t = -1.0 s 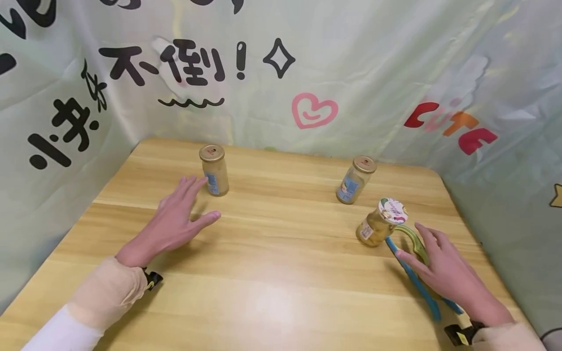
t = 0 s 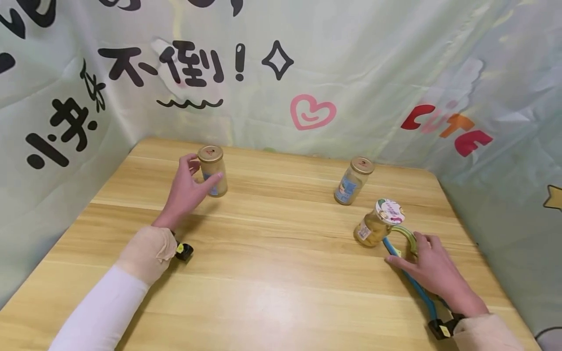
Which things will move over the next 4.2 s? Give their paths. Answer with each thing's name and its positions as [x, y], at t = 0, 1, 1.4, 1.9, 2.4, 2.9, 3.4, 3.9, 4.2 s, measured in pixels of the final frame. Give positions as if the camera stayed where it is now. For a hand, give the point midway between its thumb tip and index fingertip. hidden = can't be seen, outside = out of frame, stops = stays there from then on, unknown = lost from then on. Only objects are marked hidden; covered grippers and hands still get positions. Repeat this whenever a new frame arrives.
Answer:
glass jar with blue label: [214, 175] [214, 175] [212, 178] [211, 182] [211, 183] [210, 190] [208, 195] [207, 197] [208, 200]
gold metal jar lid: [210, 153] [209, 154] [208, 157] [207, 160] [207, 162] [206, 167] [205, 172] [204, 175] [206, 178]
blue and green jar opener: [416, 265] [416, 266] [416, 266] [417, 265] [413, 264] [432, 264] [450, 244] [452, 230] [428, 224]
left hand: [212, 163] [223, 157] [223, 161] [223, 166] [223, 167] [222, 172] [222, 178] [222, 182] [225, 186]
right hand: [409, 245] [410, 252] [414, 256] [411, 247] [407, 249] [427, 248] [451, 221] [445, 210] [419, 194]

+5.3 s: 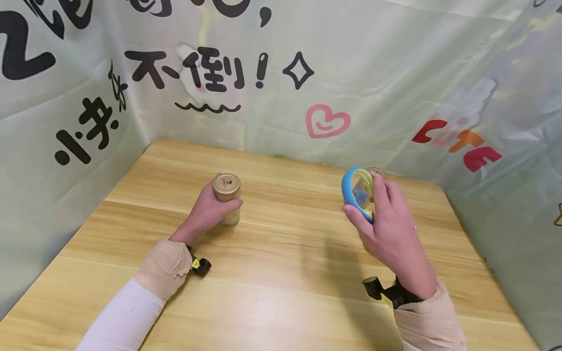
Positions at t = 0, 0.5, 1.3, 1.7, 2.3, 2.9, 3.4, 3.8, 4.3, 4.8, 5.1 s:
glass jar with blue label: [228, 205] [228, 206] [237, 213] [240, 217] [244, 221] stops
gold metal jar lid: [227, 182] [227, 183] [237, 191] [240, 196] [244, 201] stops
blue and green jar opener: [373, 214] [362, 215] [342, 222] [339, 224] [337, 225] [334, 227] [331, 228] stops
left hand: [242, 192] [243, 192] [255, 206] [258, 211] [262, 217] stops
right hand: [360, 189] [347, 193] [330, 207] [324, 210] [322, 212] [319, 211] [315, 213] [313, 214] stops

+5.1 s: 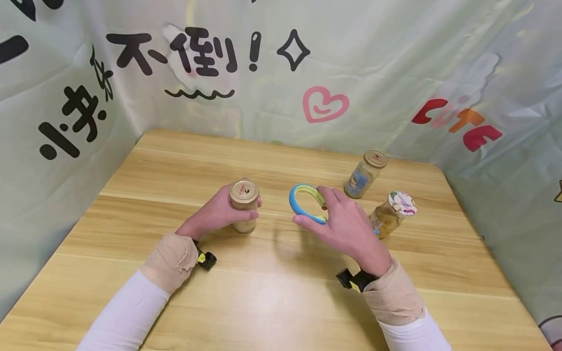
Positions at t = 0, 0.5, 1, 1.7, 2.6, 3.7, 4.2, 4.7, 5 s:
blue and green jar opener: [328, 216] [327, 217] [327, 217] [315, 216] [293, 202] [270, 196] stops
left hand: [262, 208] [262, 208] [262, 207] [262, 207] [263, 206] [261, 198] stops
right hand: [311, 206] [310, 207] [309, 206] [298, 208] [277, 200] [252, 204] stops

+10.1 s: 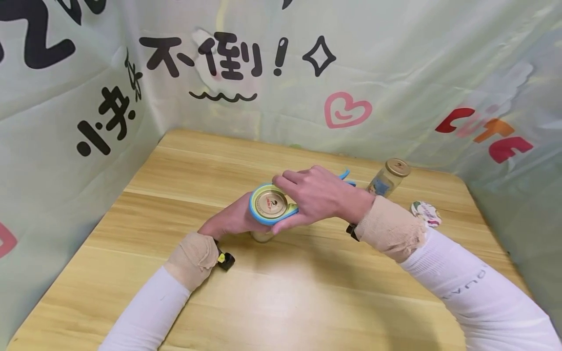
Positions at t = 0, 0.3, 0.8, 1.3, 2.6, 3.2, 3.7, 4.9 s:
glass jar with blue label: [262, 226] [262, 219] stops
gold metal jar lid: [270, 204] [272, 218] [280, 240] [281, 257] [272, 267] [270, 264] [270, 266] [271, 260]
blue and green jar opener: [297, 195] [301, 208] [307, 232] [306, 251] [294, 263] [292, 263] [292, 264] [293, 268]
right hand: [283, 210] [284, 222] [288, 245] [291, 264] [283, 267] [281, 262] [279, 264] [280, 268]

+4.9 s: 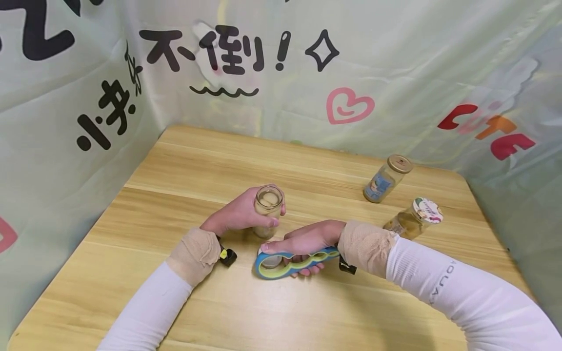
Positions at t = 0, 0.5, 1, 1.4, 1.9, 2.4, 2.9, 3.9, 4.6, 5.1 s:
blue and green jar opener: [294, 264] [297, 264] [302, 262] [319, 257] [335, 252] [351, 254] [367, 260] [390, 270] [408, 281] [410, 281]
left hand: [285, 216] [285, 215] [286, 215] [286, 212] [287, 212] [283, 199] [296, 176] [373, 191] [381, 183] [401, 171]
right hand: [282, 264] [285, 265] [293, 263] [307, 257] [325, 251] [339, 252] [353, 256] [378, 265] [396, 273] [397, 273]

